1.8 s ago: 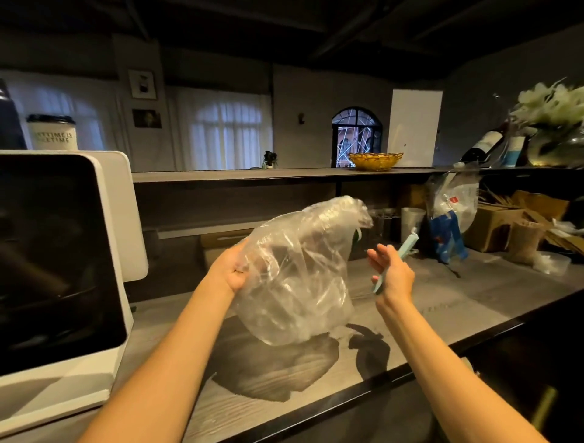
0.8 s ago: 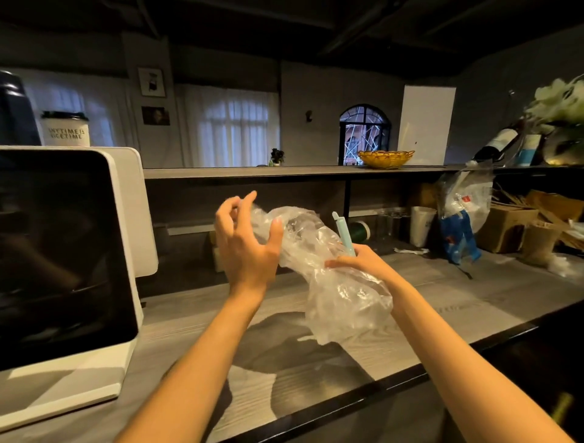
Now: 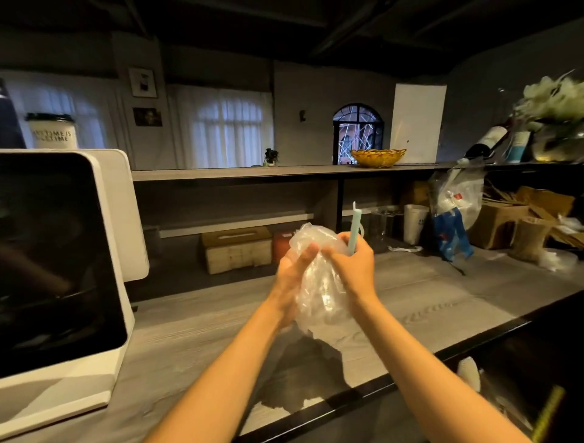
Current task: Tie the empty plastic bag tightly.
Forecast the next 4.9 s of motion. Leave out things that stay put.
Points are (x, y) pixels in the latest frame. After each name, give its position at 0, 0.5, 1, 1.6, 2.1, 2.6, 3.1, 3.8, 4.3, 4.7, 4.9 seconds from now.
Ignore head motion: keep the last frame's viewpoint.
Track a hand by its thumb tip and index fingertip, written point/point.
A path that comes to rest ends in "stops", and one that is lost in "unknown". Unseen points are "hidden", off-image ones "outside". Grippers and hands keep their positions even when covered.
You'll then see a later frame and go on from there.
left hand: (325, 243)/(319, 244) (287, 241)/(284, 247) (290, 257)/(302, 262) (291, 240)/(289, 249) (271, 232)/(263, 223) (316, 267)/(302, 221) (250, 243)/(255, 259) (271, 249)/(274, 263) (269, 265)/(277, 275) (217, 234)/(234, 251) (252, 236)/(265, 255)
right hand: (323, 246)/(331, 241) (297, 250)/(298, 237) (300, 260)/(305, 257) (302, 251)/(289, 257) (317, 249)/(293, 249) (308, 246)/(305, 253) (295, 257)/(287, 264) (286, 282)/(289, 287) (302, 254)/(296, 247) (316, 262)/(310, 251) (298, 255)/(287, 254)

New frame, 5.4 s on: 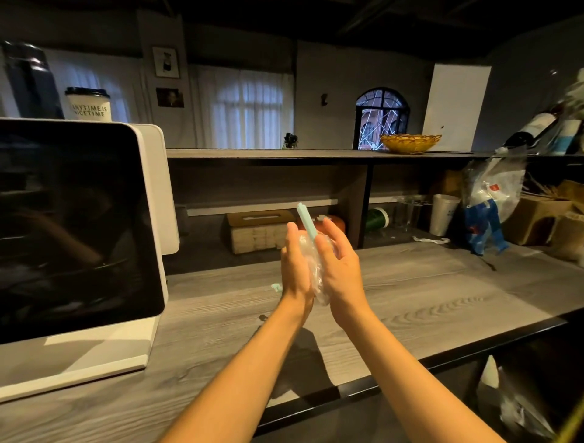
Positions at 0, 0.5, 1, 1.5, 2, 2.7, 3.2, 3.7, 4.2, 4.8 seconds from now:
left hand: (296, 221)/(324, 236) (288, 224)/(294, 210) (296, 228)/(293, 216) (299, 242)/(303, 238) (300, 239)/(304, 230) (298, 249)/(298, 239) (283, 239)/(288, 239) (272, 251)/(279, 251) (260, 266)/(267, 260) outside
right hand: (317, 236)/(318, 221) (306, 239)/(300, 245) (310, 251)/(322, 236) (314, 253)/(323, 236) (313, 260)/(323, 242) (306, 275)/(303, 252) (294, 254)/(297, 245) (287, 265)/(288, 254) (283, 281)/(283, 260) outside

